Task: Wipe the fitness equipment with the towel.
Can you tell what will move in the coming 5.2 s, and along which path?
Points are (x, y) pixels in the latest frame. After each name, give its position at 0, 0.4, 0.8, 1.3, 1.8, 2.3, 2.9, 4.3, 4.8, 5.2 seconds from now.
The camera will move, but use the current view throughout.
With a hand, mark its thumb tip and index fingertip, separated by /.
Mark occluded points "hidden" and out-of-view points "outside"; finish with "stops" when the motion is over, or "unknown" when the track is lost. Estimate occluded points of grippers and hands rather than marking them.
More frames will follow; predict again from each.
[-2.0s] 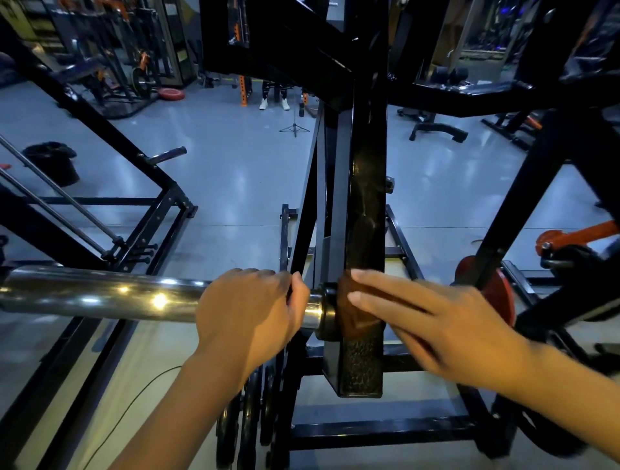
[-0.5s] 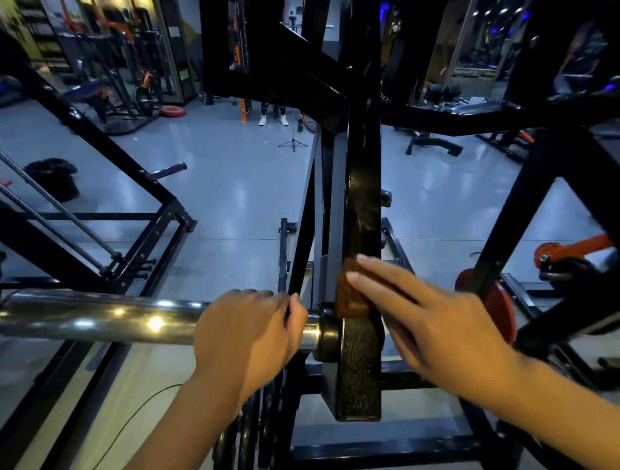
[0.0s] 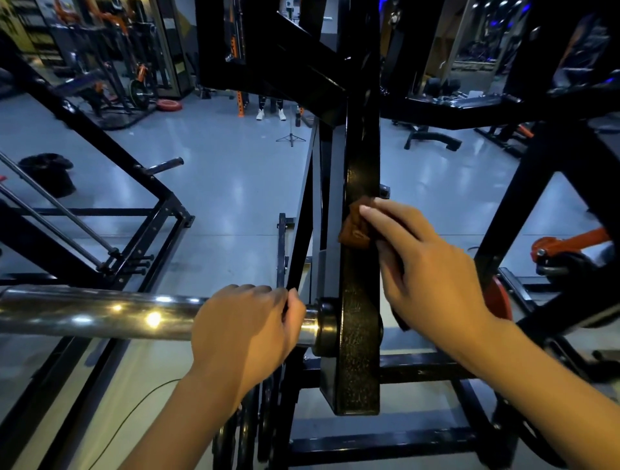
brown towel: (357, 227) (352, 226) (356, 228) (350, 246) (350, 273) (360, 254) (365, 276) (359, 348) (350, 309) (351, 247)
right hand: (380, 249)/(366, 208) (376, 251)/(360, 207) (382, 250)/(362, 208) (378, 275)/(355, 230) (381, 300)/(350, 257) (385, 278)/(357, 237) (402, 295)/(370, 254) (379, 374)/(352, 333) (367, 337)/(352, 294) (363, 272)/(355, 232)

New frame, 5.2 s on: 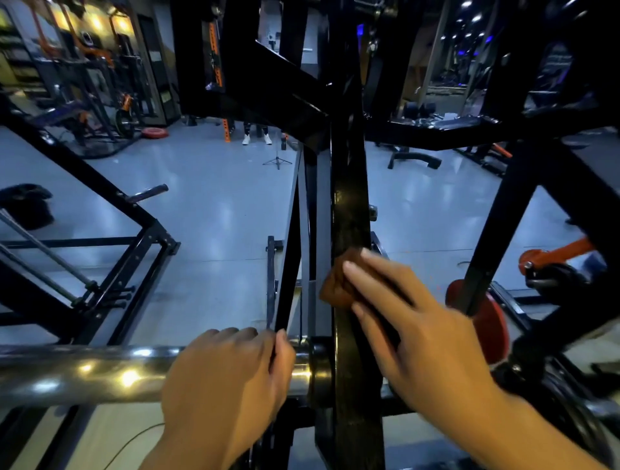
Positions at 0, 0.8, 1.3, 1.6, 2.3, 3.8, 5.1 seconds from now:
brown towel: (343, 282) (340, 218) (341, 245) (338, 202) (337, 210) (341, 211) (361, 403)
left hand: (285, 330)/(267, 373) (313, 302)/(294, 344) (294, 330)/(309, 284) (293, 334)/(313, 292) (294, 327)/(309, 294) (295, 318)/(297, 330) (317, 303)/(292, 354)
right hand: (358, 310)/(346, 265) (349, 239)/(349, 200) (349, 273)/(350, 228) (348, 220)/(349, 181) (347, 224)/(346, 190) (353, 227)/(351, 189) (378, 435)/(348, 392)

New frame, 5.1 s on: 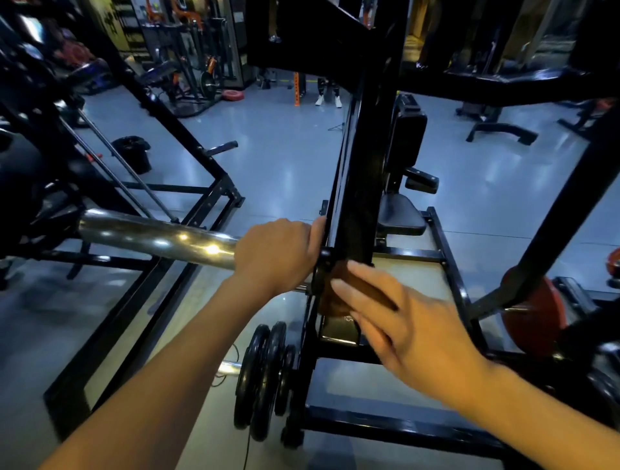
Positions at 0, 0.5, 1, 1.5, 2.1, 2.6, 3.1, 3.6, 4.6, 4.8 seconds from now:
brown towel: (347, 291) (434, 263) (392, 204) (374, 149) (358, 163) (351, 205) (357, 205) (356, 168) (372, 87) (365, 116)
left hand: (326, 214)/(303, 253) (351, 229)/(355, 191) (391, 196)/(401, 178) (295, 182)/(299, 199) (296, 212)/(280, 251) (283, 226)/(280, 245) (291, 217)/(278, 253) (294, 215)/(280, 249) (353, 1)/(344, 39) (346, 0)/(343, 33)
right hand: (357, 318)/(337, 278) (426, 231)/(406, 231) (437, 187)/(389, 195) (375, 169)/(388, 121) (365, 173)/(366, 138) (360, 219)/(358, 182) (368, 218)/(364, 182) (366, 178)/(360, 146) (378, 102)/(377, 69) (376, 127)/(365, 96)

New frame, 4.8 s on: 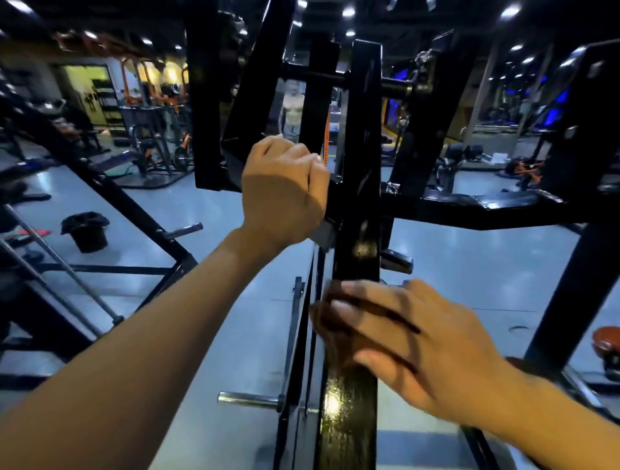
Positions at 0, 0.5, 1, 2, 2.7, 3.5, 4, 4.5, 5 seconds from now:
brown towel: (341, 325) (351, 261) (353, 206) (361, 165) (352, 234) (355, 124) (358, 94) (360, 115) (350, 146)
left hand: (306, 154)/(304, 181) (306, 152)/(305, 179) (306, 154)/(312, 178) (303, 155)/(310, 185) (305, 153)/(317, 179) stops
right hand: (360, 344)/(339, 292) (370, 271)/(355, 230) (376, 216)/(358, 181) (383, 168)/(362, 143) (368, 243)/(347, 212) (370, 126)/(360, 102) (367, 94)/(359, 72) (371, 119)/(362, 88) (364, 150)/(350, 124)

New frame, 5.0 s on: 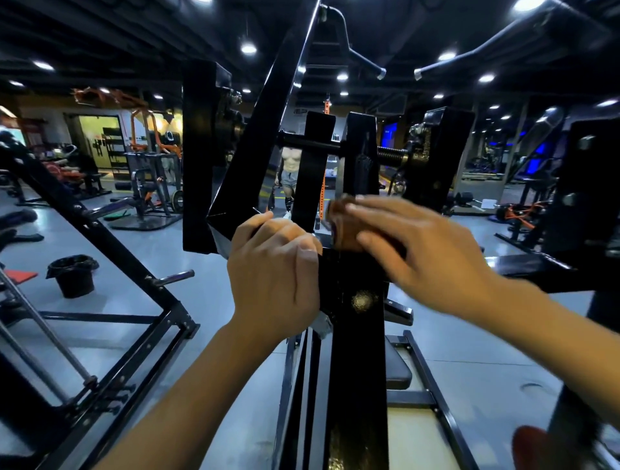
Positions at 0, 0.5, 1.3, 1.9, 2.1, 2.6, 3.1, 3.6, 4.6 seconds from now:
brown towel: (347, 224) (345, 238) (353, 152) (354, 137) (350, 125) (350, 122) (345, 139) (342, 198) (343, 162)
right hand: (363, 230)/(347, 200) (362, 252)/(344, 216) (360, 155)/(352, 136) (360, 138)/(354, 120) (356, 127)/(351, 112) (356, 120)/(348, 107) (353, 137)/(354, 131) (347, 202)/(341, 175) (350, 169)/(346, 149)

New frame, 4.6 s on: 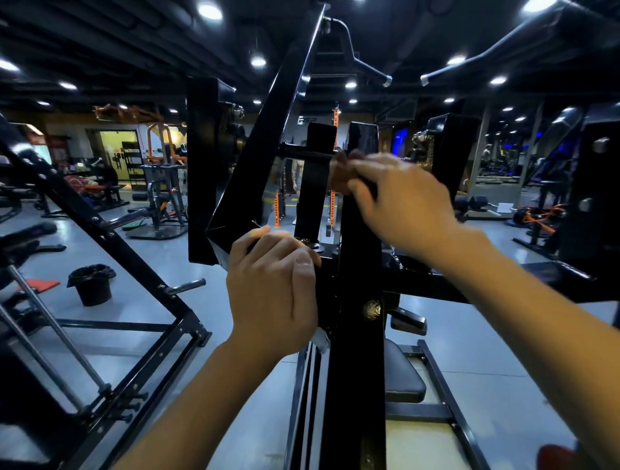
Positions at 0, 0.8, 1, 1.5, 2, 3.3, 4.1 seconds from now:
brown towel: (343, 172) (345, 170) (348, 137) (351, 216) (390, 285) (339, 216) (339, 228)
left hand: (295, 251)/(314, 268) (294, 253)/(314, 266) (294, 252)/(316, 264) (296, 253)/(310, 272) (325, 250)/(327, 254) (286, 234)/(295, 263) (284, 244)/(305, 265)
right hand: (350, 180)/(346, 159) (350, 171)/(343, 151) (357, 137)/(353, 120) (359, 227)/(349, 197) (394, 291)/(402, 229) (357, 225)/(347, 187) (357, 232)/(337, 204)

